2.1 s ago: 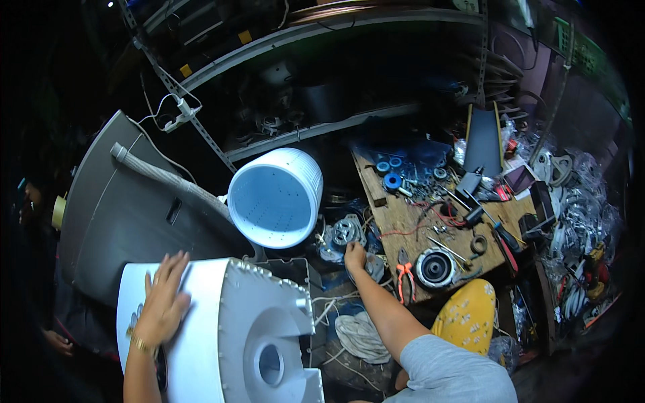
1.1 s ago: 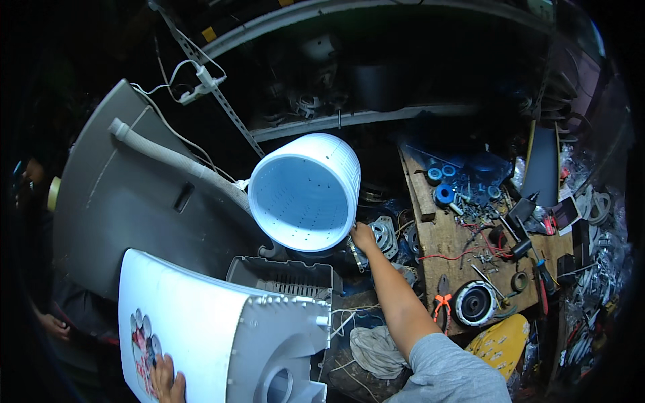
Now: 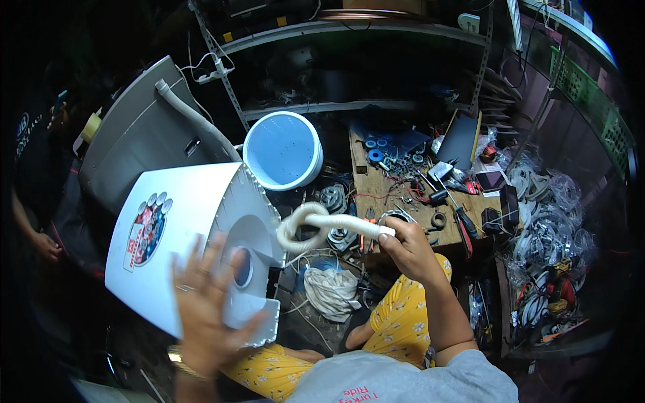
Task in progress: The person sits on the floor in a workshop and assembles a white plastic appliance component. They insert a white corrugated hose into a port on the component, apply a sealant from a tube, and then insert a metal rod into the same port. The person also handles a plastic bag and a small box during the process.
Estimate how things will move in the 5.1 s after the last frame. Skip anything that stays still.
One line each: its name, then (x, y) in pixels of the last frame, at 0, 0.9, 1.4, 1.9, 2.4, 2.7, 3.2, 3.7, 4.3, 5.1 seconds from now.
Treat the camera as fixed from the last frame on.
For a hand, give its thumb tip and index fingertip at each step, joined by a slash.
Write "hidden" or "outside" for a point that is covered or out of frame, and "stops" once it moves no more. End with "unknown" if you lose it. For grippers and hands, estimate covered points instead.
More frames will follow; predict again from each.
white corrugated hose: (321, 222) (327, 309) (361, 327) (338, 321) (337, 321) (340, 325) (338, 322) (345, 316) (334, 313) (310, 304)
thin metal rod tool: (405, 213) (405, 213) (405, 213) (405, 213) (405, 213) (405, 213) (405, 213) (405, 213) (404, 214) (359, 336)
small white plastic fitting: hidden hidden (361, 313) (354, 309) (352, 321) (349, 325) (337, 325) (326, 325) (312, 323) (334, 344)
left hand: (260, 307)/(234, 252) (293, 305)/(285, 300) (351, 328)/(344, 306) (350, 326)/(346, 310) (354, 329)/(348, 316) (353, 332)/(349, 319) (350, 330)/(346, 317) (334, 331)/(329, 323) (319, 326)/(316, 322) (357, 349)/(338, 341)
right hand: (377, 238)/(381, 239) (377, 310)/(381, 295) (360, 321)/(357, 304) (363, 317)/(360, 311) (354, 329)/(355, 323) (352, 334)/(353, 324) (350, 331)/(347, 319) (418, 248)/(419, 243) (415, 222)/(416, 217) (397, 342)/(376, 334)

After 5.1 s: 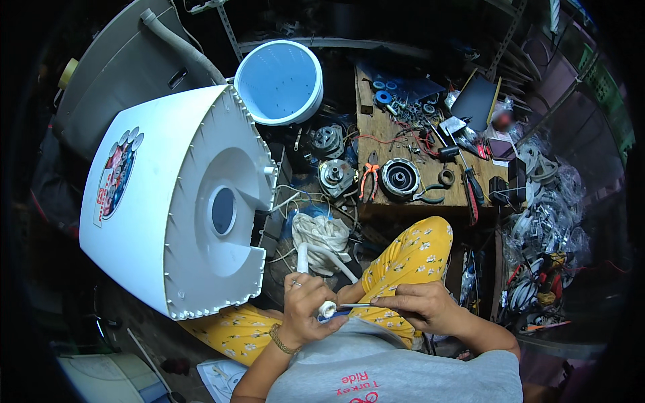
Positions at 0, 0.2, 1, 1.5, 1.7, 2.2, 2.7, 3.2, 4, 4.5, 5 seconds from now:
white corrugated hose: (303, 259) (304, 257) (311, 256) (337, 267) (342, 267) (333, 310) (340, 311) (345, 278) (339, 294) stops
thin metal rod tool: (361, 305) (356, 315) (353, 321) (361, 294) (369, 290) (340, 277) (362, 275) (358, 310) (359, 329) (367, 329) (369, 332)
small white plastic fitting: (328, 309) (329, 316) (332, 323) (322, 291) (326, 288) (334, 291) (331, 293) (335, 303) (343, 326) (347, 332) (351, 333)
left hand: (353, 318)/(332, 305) (357, 328)/(332, 310) (359, 329)/(333, 319) (328, 299)/(334, 284) (329, 296)/(337, 280) (339, 299)/(340, 285) (334, 301)/(342, 287) (351, 315)/(346, 299) (360, 337)/(353, 326) (362, 347)/(355, 333) (367, 345)/(358, 334)
right hand: (398, 313)/(378, 302) (402, 320)/(370, 312) (398, 324)/(371, 320) (390, 310)/(373, 291) (385, 305)/(375, 291) (341, 292)/(340, 290) (381, 282)/(374, 279) (393, 312)/(373, 303) (401, 330)/(372, 325) (411, 327)/(376, 323) (408, 329)/(379, 325)

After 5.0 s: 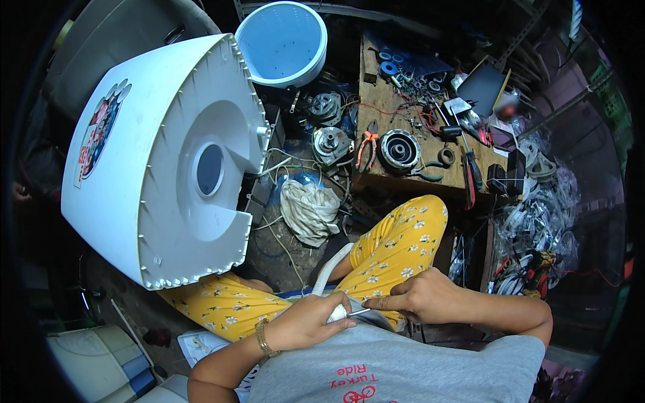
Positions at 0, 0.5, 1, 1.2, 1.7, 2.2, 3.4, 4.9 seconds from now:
white corrugated hose: (328, 269) (328, 267) (320, 260) (304, 262) (299, 274) (310, 266) (302, 267) (295, 267)
thin metal rod tool: (362, 311) (356, 308) (353, 295) (356, 293) (356, 305) (353, 305) (358, 303) (345, 292)
small white plastic fitting: (340, 311) (338, 306) (339, 293) (340, 292) (345, 301) (338, 302) (344, 296) (328, 281)
left hand: (356, 325)/(346, 312) (355, 317)/(346, 304) (348, 301)/(337, 287) (351, 302)/(340, 285) (346, 312)/(341, 297) (334, 310)/(353, 311) (344, 307)/(348, 311) (327, 295)/(324, 279)
right hand: (399, 310)/(370, 304) (397, 312)/(366, 300) (383, 303)/(362, 291) (388, 303)/(365, 290) (395, 314)/(369, 299) (388, 311)/(362, 299) (386, 310)/(364, 298) (372, 299)/(357, 288)

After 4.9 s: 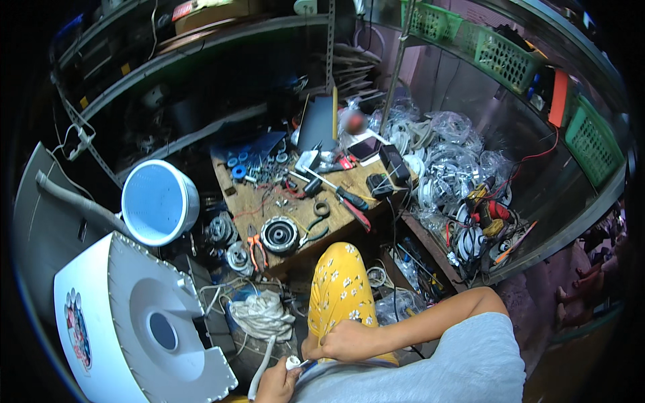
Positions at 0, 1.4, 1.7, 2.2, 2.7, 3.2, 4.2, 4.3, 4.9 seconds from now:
white corrugated hose: (262, 367) (257, 360) (244, 371) (245, 377) (253, 372) (244, 388) (246, 394) (244, 393) (240, 385)
thin metal rod tool: (305, 363) (318, 356) (316, 356) (319, 350) (320, 355) (315, 351) (311, 351) (311, 351) (311, 344)
left hand: (299, 372)/(291, 362) (293, 369)/(312, 377) (298, 365)/(315, 372) (297, 363)/(315, 367) (311, 369)/(309, 364) (312, 363)/(301, 355) (307, 362)/(294, 352) (307, 362)/(295, 351) (298, 360)/(293, 351)
right hand: (330, 355)/(313, 355) (338, 345)/(323, 343) (342, 337)/(315, 345) (345, 332)/(317, 341) (353, 333)/(318, 347) (348, 332)/(319, 342) (342, 336)/(320, 339) stops

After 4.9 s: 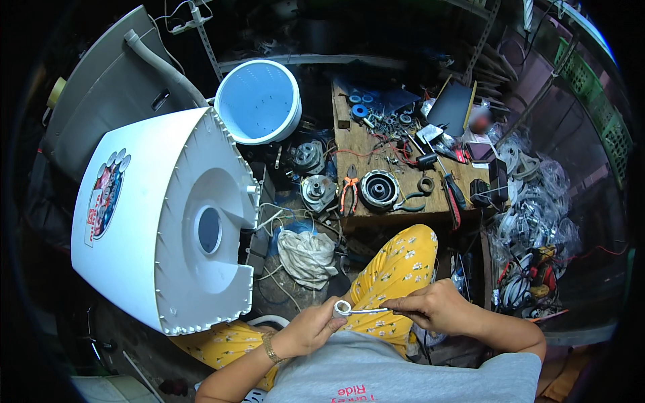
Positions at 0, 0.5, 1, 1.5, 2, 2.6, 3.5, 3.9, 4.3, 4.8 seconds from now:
white corrugated hose: (268, 320) (269, 324) (336, 325) (274, 321) (275, 304) (283, 325) (329, 291) (273, 308) (324, 293) (331, 312)
thin metal rod tool: (370, 311) (365, 317) (369, 324) (369, 325) (362, 309) (352, 282) (365, 283) (365, 290) (360, 291) (354, 314)
small white plastic fitting: (343, 307) (345, 310) (349, 320) (351, 321) (341, 305) (339, 296) (337, 281) (342, 287) (337, 286) (337, 309)
left hand: (347, 321)/(344, 310) (346, 321)/(336, 312) (346, 335)/(345, 321) (354, 330)/(346, 317) (349, 319)/(346, 302) (334, 281)/(348, 279) (336, 295)/(348, 280) (338, 299)/(343, 277) (340, 301)/(341, 286) (340, 308)/(334, 321)
right hand: (406, 313)/(386, 306) (409, 318)/(383, 310) (406, 321)/(384, 315) (406, 322)/(384, 315) (400, 310)/(382, 300) (390, 296)/(377, 283) (404, 287)/(385, 275) (402, 288)/(386, 281) (398, 292)/(380, 285) (392, 306)/(377, 300)

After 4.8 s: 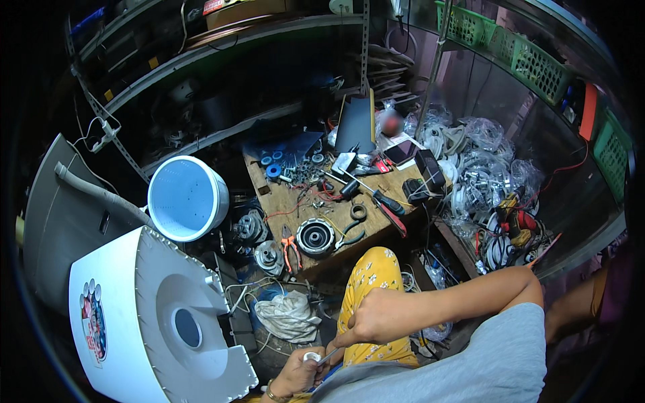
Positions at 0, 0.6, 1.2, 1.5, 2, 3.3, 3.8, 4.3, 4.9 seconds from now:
white corrugated hose: (309, 362) (310, 359) (318, 361) (311, 358) (309, 338) (267, 348) (267, 350) (268, 345) (273, 350)
thin metal rod tool: (329, 357) (302, 336) (298, 345) (318, 325) (331, 335) (287, 321) (340, 255) (331, 211) (322, 215)
small white plastic fitting: (313, 358) (291, 334) (280, 336) (291, 324) (311, 328) (300, 329) (334, 267) hidden hidden
left hand: (311, 358)/(319, 367) (272, 327)/(303, 341) (269, 332)/(293, 336) (275, 330)/(302, 324) (322, 342)/(311, 328) (312, 331)/(298, 326) (320, 341)/(309, 335) (321, 344)/(308, 339) (328, 353)/(315, 346)
right hand: (360, 338)/(344, 338) (345, 336)/(329, 327) (334, 344)/(317, 335) (349, 318)/(337, 313) (362, 317)/(358, 314) (303, 327)/(303, 318) (336, 263)/(337, 269) (349, 223)/(342, 212) (321, 365)/(313, 357)

